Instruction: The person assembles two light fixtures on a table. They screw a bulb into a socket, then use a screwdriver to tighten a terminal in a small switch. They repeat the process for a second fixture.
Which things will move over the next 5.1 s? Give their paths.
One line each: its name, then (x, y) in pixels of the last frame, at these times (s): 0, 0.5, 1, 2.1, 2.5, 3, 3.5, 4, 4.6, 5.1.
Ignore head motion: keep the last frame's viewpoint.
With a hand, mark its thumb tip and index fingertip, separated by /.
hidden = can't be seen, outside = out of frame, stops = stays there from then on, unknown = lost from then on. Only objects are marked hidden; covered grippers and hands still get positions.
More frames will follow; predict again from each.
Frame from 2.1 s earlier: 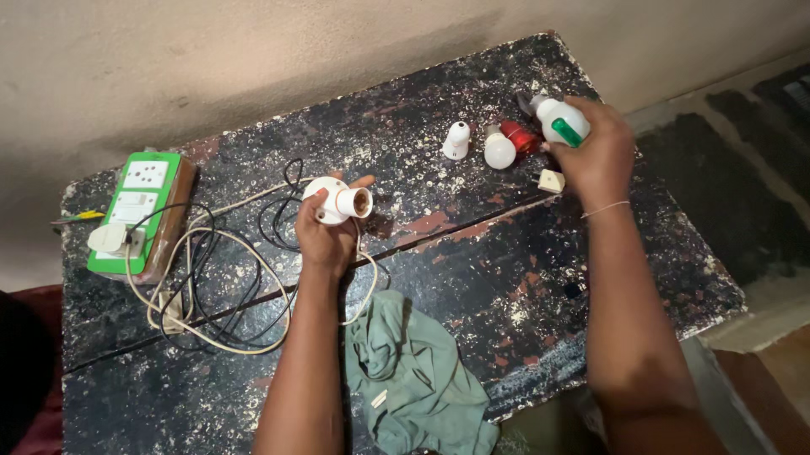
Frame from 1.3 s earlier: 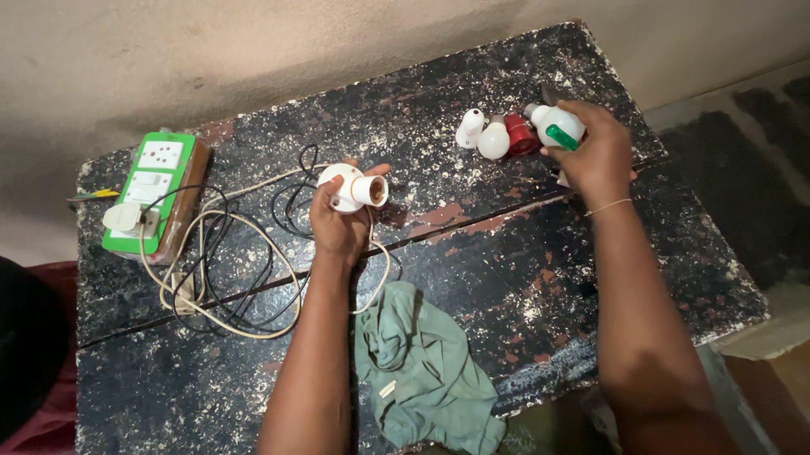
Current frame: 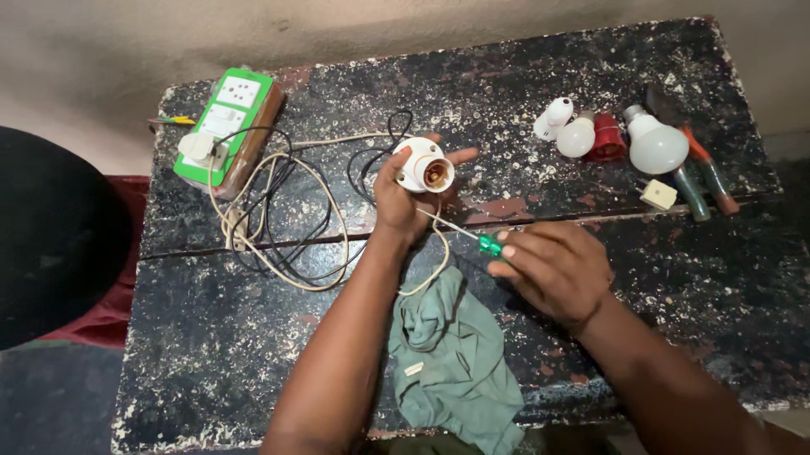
white lamp socket with round base: (423, 167) (423, 170) (427, 171) (432, 164) (405, 149) (420, 149) (439, 151) (444, 151) (436, 147) (440, 157)
large white light bulb: (656, 143) (656, 143) (656, 143) (656, 143) (656, 143) (656, 143) (665, 131) (686, 113) (492, 189) (505, 186)
green-handled screwdriver: (482, 240) (495, 213) (493, 213) (512, 203) (553, 162) (540, 178) (537, 176) (537, 176) hidden hidden
left hand: (404, 145)/(437, 133) (404, 150)/(438, 138) (408, 151)/(442, 141) (415, 151)/(442, 133) (398, 140)/(376, 116) (413, 133)/(399, 120) (415, 137)/(409, 128) (429, 148)/(414, 126) (425, 147)/(411, 118) (429, 145)/(417, 123)
right hand: (490, 264)/(512, 249) (500, 231)/(518, 216) (494, 234)/(514, 219) (515, 217)/(534, 209) (552, 168)/(565, 163) (541, 185)/(551, 177) (655, 149)/(680, 115) (660, 139)/(703, 100) (484, 219)/(501, 169) (498, 211)/(515, 165)

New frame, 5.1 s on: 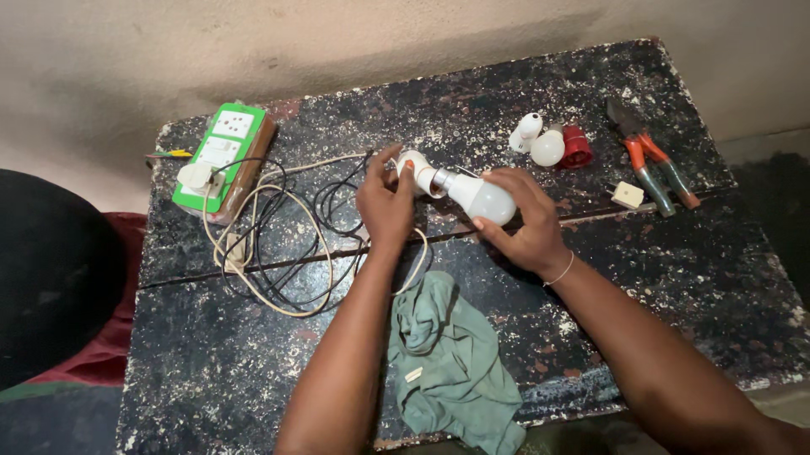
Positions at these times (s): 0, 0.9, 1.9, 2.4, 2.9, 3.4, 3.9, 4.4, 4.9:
large white light bulb: (481, 198) (483, 202) (476, 198) (475, 193) (472, 194) (469, 194) (469, 192) (421, 144) (428, 144)
green-handled screwdriver: hidden hidden hidden hidden hidden hidden hidden (483, 186) (532, 174)
left hand: (408, 164)/(396, 144) (409, 169)/(409, 156) (415, 170)/(416, 153) (427, 199)/(430, 160) (428, 193)/(437, 163) (426, 194)/(435, 164) (430, 193)/(433, 163) (424, 177)/(401, 151) (435, 178)/(415, 157)
right hand: (475, 220)/(487, 176) (472, 218)/(487, 178) (464, 221)/(467, 178) (465, 220)/(469, 176) (462, 219)/(465, 178) (462, 218)/(463, 176) (453, 215)/(473, 166) (484, 198)/(487, 178) (545, 191)/(541, 179)

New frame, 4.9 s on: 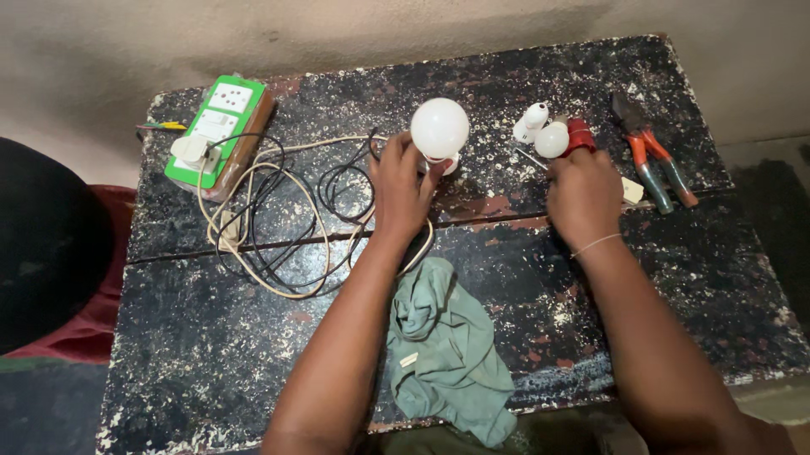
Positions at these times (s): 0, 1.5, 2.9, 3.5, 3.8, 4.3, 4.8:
white lamp socket with round base: (439, 158) (458, 158) (461, 130) (457, 133) (450, 136) (449, 134) (446, 130)
large white light bulb: (439, 129) (485, 176) (489, 130) (486, 108) (467, 119) (474, 118) (472, 109)
green-handled screwdriver: (544, 166) (561, 179) stops
left hand: (446, 164)/(426, 141) (460, 193)/(448, 127) (464, 191)/(450, 152) (464, 206)/(465, 199) (472, 224)/(477, 193) (478, 213)/(480, 183) (440, 186)/(434, 158)
right hand: (555, 184)/(552, 172) (478, 196)/(504, 149) (464, 141)/(479, 122) (460, 136)/(478, 118) (454, 142)/(469, 117) (468, 143)/(472, 119) (465, 141)/(471, 118)

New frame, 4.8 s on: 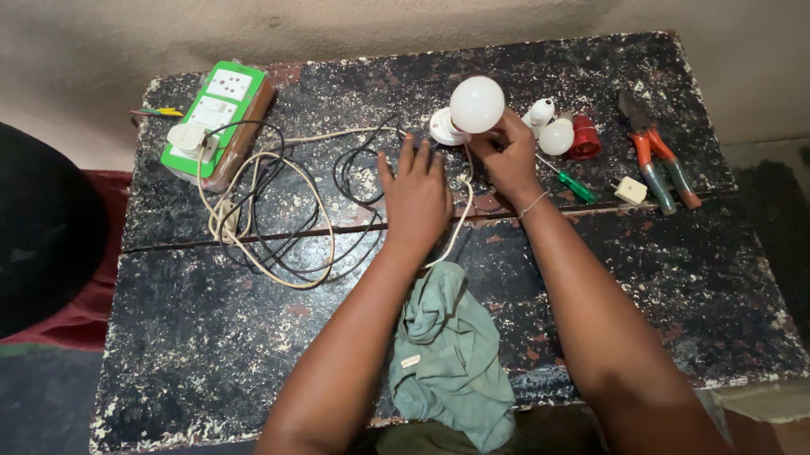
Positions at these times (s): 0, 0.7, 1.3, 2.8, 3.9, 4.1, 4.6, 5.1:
white lamp socket with round base: (449, 125) (438, 125) (421, 122) (415, 119) (414, 120) (410, 119) (394, 112) (384, 107)
large white light bulb: (476, 105) (461, 108) (437, 101) (446, 96) (444, 104) (436, 107) (392, 94) (385, 86)
left hand: (441, 181)/(436, 153) (442, 177)/(418, 142) (433, 174)/(401, 139) (429, 174)/(403, 140) (421, 168)/(396, 131) (423, 169)/(394, 132) (409, 162)/(379, 130) (403, 156)/(368, 126)
right hand: (467, 137)/(474, 114) (457, 145)/(469, 107) (453, 157)/(452, 139) (457, 170)/(438, 159) (432, 135)/(440, 114) (425, 133)/(435, 111) (396, 123)/(412, 117) (396, 127)/(403, 107)

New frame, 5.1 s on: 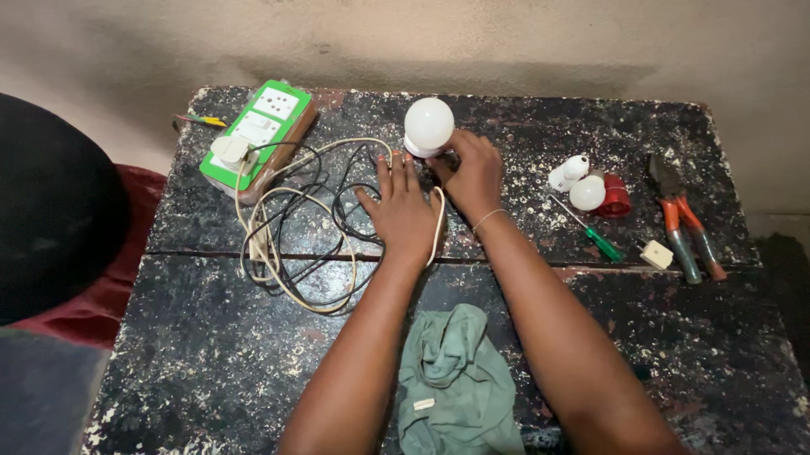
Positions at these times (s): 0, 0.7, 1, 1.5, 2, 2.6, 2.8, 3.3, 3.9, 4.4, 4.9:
white lamp socket with round base: (424, 143) (421, 140) (423, 144) (425, 144) (425, 144) (455, 169) (454, 173) (451, 175) (429, 145) stops
large white light bulb: (429, 124) (444, 122) (455, 123) (475, 124) (475, 124) (479, 162) (464, 155) (447, 156) (431, 123) (442, 129) (444, 128)
left hand: (434, 191)/(403, 157) (424, 191)/(406, 160) (424, 193)/(408, 157) (426, 196)/(413, 162) (431, 192)/(412, 161) (439, 198)/(436, 174) (449, 207)/(434, 172) (462, 219)/(426, 168) (438, 188)/(418, 161) (450, 191)/(417, 159) (424, 180)/(419, 163)
right hand: (431, 163)/(441, 145) (434, 164)/(447, 143) (445, 166)/(456, 153) (467, 198)/(471, 182) (481, 177)/(522, 134) (471, 186)/(481, 158) (468, 190)/(471, 166) (461, 186)/(468, 160) (440, 157)/(448, 135) (432, 163)/(444, 141) (432, 165)/(440, 140)

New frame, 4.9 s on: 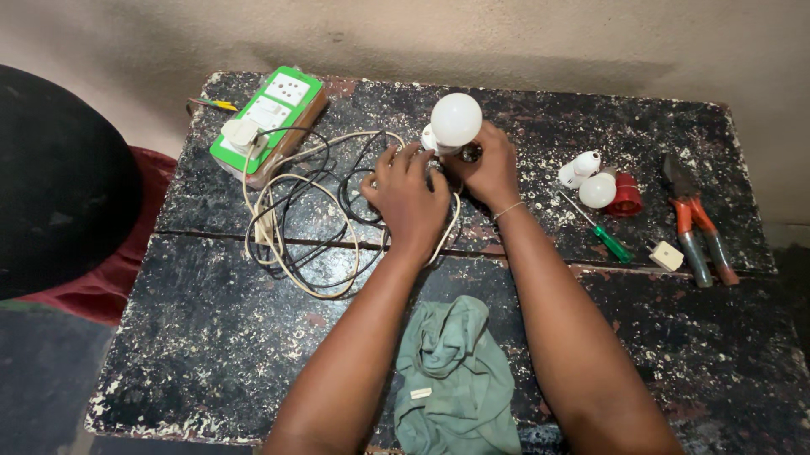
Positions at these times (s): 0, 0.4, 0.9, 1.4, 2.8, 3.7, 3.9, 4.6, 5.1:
white lamp socket with round base: (439, 139) (442, 137) (445, 139) (469, 141) stops
large white light bulb: (456, 120) (471, 116) (474, 119) (498, 120) stops
small white light bulb: (597, 190) (597, 190) (597, 190) (597, 190) (630, 210) (617, 203) (609, 197) (616, 201) (614, 204)
small white bulb holder adapter: (578, 169) (578, 169) (578, 169) (578, 169) (578, 169) (578, 169) (578, 169) (590, 182) (588, 175)
left hand: (433, 173)/(429, 155) (440, 194)/(453, 186) (584, 367)/(573, 360) (545, 273)/(546, 272) (546, 264)/(554, 269) (567, 309)/(585, 309) (570, 309)/(587, 307) (608, 315)/(628, 310) (535, 224)/(542, 210)
right hand: (443, 159)/(453, 133) (443, 156)/(457, 132) (470, 154)/(475, 121) (547, 211)/(547, 185) (609, 215)/(636, 193) (608, 201)/(640, 162) (605, 197)/(632, 150) (604, 191)/(621, 166) (603, 191)/(613, 175)

